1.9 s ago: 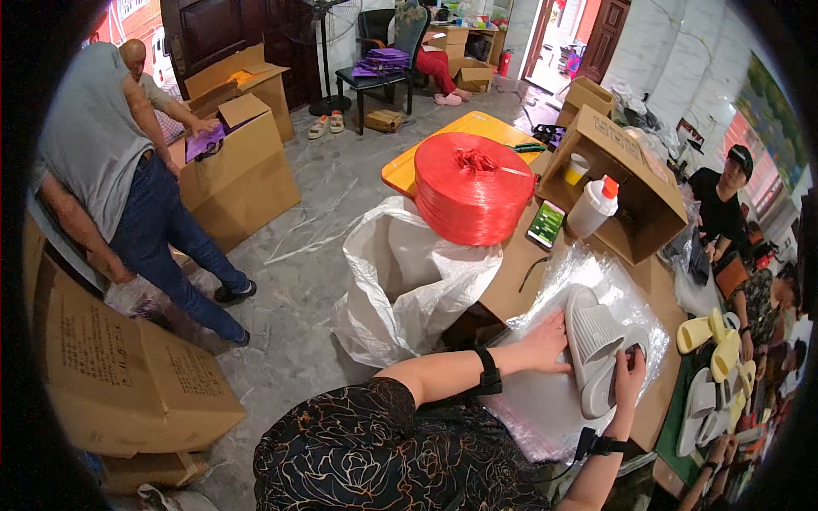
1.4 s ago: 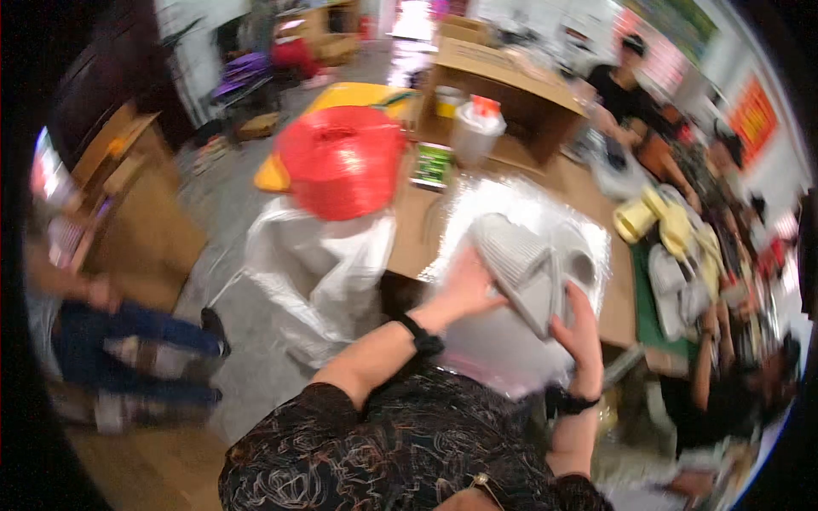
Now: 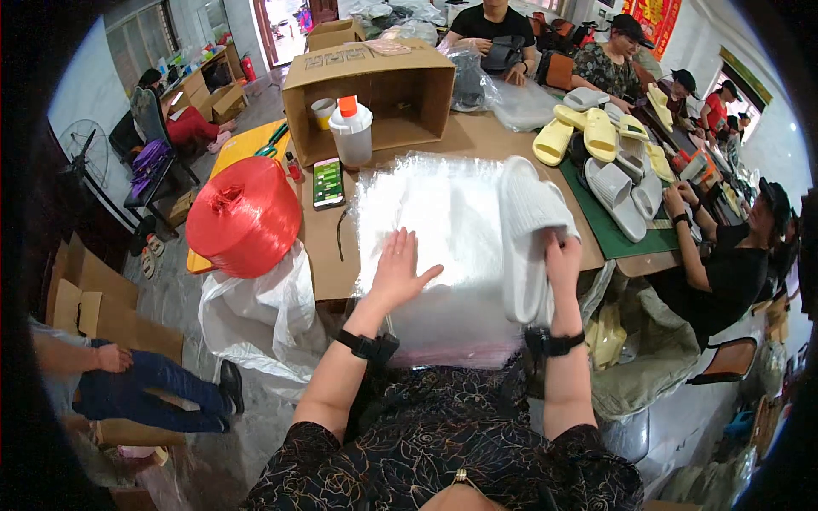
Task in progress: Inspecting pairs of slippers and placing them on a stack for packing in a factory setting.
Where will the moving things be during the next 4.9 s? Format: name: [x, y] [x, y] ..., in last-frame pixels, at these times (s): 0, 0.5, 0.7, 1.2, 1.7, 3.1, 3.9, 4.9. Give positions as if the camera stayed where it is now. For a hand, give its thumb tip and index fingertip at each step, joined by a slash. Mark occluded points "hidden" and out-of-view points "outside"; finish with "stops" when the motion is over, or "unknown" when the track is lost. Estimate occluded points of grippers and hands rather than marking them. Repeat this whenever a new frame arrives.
pair of light grey slippers: [534, 238] [525, 282] [522, 259] [581, 287] [573, 288] [506, 303] [466, 201] [472, 224]
clear plastic bag: [447, 249] [447, 249] [440, 234] [451, 241] [448, 227] [460, 226] [470, 216] [464, 238]
left hand: [437, 267]/[409, 230] [398, 277]/[372, 240] [405, 246]/[382, 213] [454, 307]/[454, 260] [460, 263]/[458, 242] [480, 265]/[493, 247] [466, 292]/[491, 274] [370, 305]/[382, 266]
right hand: [545, 229]/[551, 243] [528, 284]/[537, 290] [525, 245]/[535, 252] [593, 288]/[593, 298] [584, 295]/[586, 292] [504, 300]/[514, 296] [464, 197]/[474, 202] [554, 301]/[550, 279]

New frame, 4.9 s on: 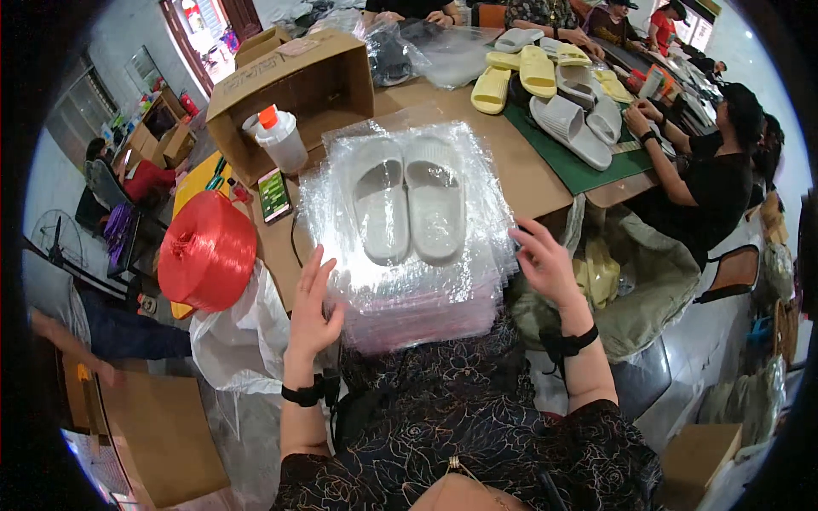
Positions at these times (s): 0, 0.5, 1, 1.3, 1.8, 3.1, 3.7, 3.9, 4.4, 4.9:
clear plastic bag: [412, 211] [412, 211] [413, 208] [415, 200] [412, 191] [416, 188] [410, 192] stops
left hand: [336, 303]/[335, 263] [352, 298]/[365, 290] [339, 288]/[350, 283] [344, 263]/[351, 263] [394, 260]/[391, 223] [403, 258]/[396, 228] [406, 253]/[400, 224] [406, 253]/[400, 221] [409, 251]/[402, 223] [407, 253]/[394, 224]
right hand: [522, 253]/[509, 231] [503, 265]/[500, 256] [505, 253]/[501, 257] [505, 220]/[501, 224] [489, 216]/[496, 214] [391, 267]/[395, 227] [466, 224]/[475, 192] [393, 256]/[392, 219] [479, 216]/[494, 188] [397, 193]/[425, 182]

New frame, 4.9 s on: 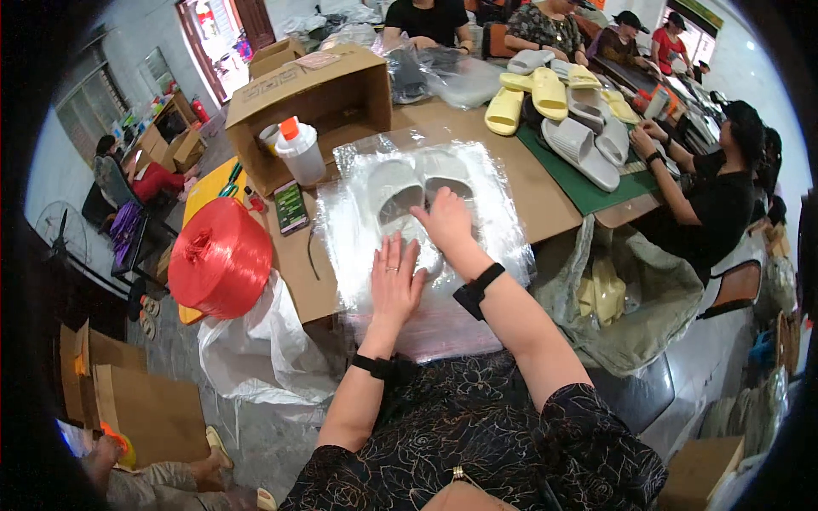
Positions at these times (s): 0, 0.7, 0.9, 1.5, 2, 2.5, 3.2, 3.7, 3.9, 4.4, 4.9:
pair of light grey slippers: [424, 207] [440, 185] [535, 185] [607, 291] stops
clear plastic bag: [424, 207] [440, 185] [534, 191] [607, 291] stops
single grey slipper: [580, 152] [580, 152] [580, 152] [580, 152] [578, 151] [550, 152] [556, 159] [541, 160] [517, 166] stops
pair of light grey slippers: hidden hidden hidden [631, 144] [631, 144] [631, 144] [631, 144] [631, 144] [631, 144] [631, 144] [577, 170]
left hand: [423, 269]/[411, 241] [433, 275]/[391, 238] [429, 274]/[399, 244] unknown
right hand: [413, 210]/[441, 201] [456, 182]/[464, 187] [545, 199]/[541, 201] [596, 272]/[609, 273] [564, 163]/[577, 149] [537, 141]/[540, 137] [532, 157]/[537, 160] [529, 152]/[532, 158] [504, 156]/[506, 159] [519, 161]/[525, 155] [587, 154]/[586, 162]

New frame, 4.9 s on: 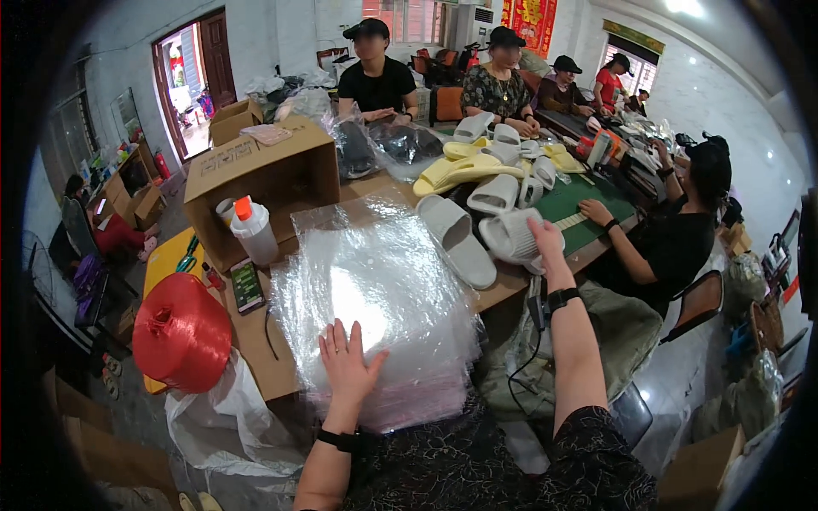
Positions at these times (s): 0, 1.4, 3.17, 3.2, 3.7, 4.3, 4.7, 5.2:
pair of light grey slippers: [518, 239] [374, 287] [369, 313] [368, 312] [377, 310] [386, 289] [526, 294] [460, 351]
left hand: [384, 352]/[354, 324] [383, 352]/[353, 325] [379, 356]/[362, 330] [379, 356]/[362, 330] [375, 363]/[358, 340] [379, 354]/[349, 326] [386, 344]/[375, 326] [365, 316]/[365, 312]
right hand: [529, 216]/[530, 223] [373, 281]/[370, 252] [377, 310]/[393, 300] [376, 308]/[392, 301] [376, 311]/[385, 305] [394, 291]/[401, 290] [543, 297]/[537, 288] [490, 358]/[482, 339]

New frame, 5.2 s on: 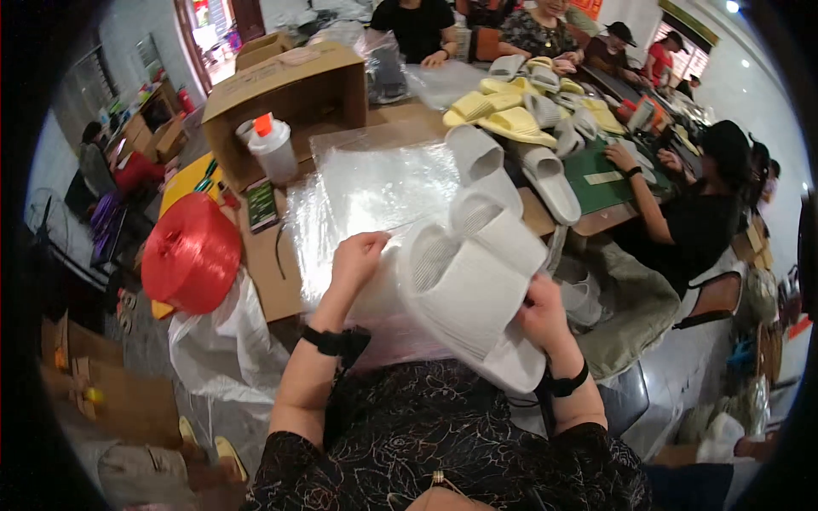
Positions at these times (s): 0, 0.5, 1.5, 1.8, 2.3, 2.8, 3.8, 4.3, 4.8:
pair of light grey slippers: [476, 284] [474, 289] [408, 210] [399, 204] [400, 210] [400, 210] [400, 210] [402, 203] [389, 209]
left hand: [381, 239]/[381, 236] [390, 247]/[397, 233] [417, 301]/[438, 269] [370, 284]/[383, 250] [321, 292]/[315, 264] [341, 269]/[345, 277] [334, 273]/[338, 277] [315, 258]/[322, 256] [339, 297]/[335, 295]
right hand: [505, 299]/[499, 277] [485, 303]/[495, 299] [409, 207]/[418, 210] [392, 190]/[402, 190] [451, 312]/[441, 308] [479, 250]/[471, 261] [481, 251]/[476, 256] [489, 230]/[486, 231] [479, 258]/[482, 253]

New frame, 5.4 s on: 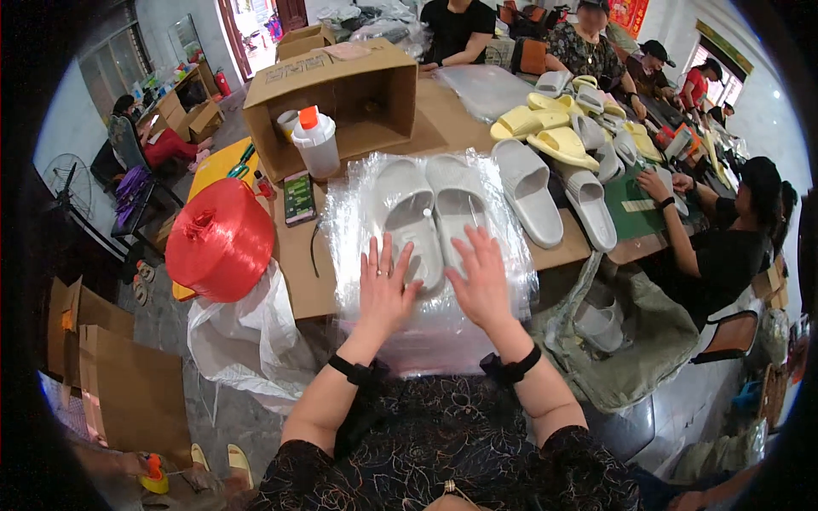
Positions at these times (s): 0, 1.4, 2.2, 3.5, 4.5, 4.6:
right hand: [451, 271]/[457, 240] [454, 270]/[455, 241] [452, 270]/[453, 241] [451, 270]/[452, 242] [421, 224]/[450, 219] [418, 225]/[447, 220]

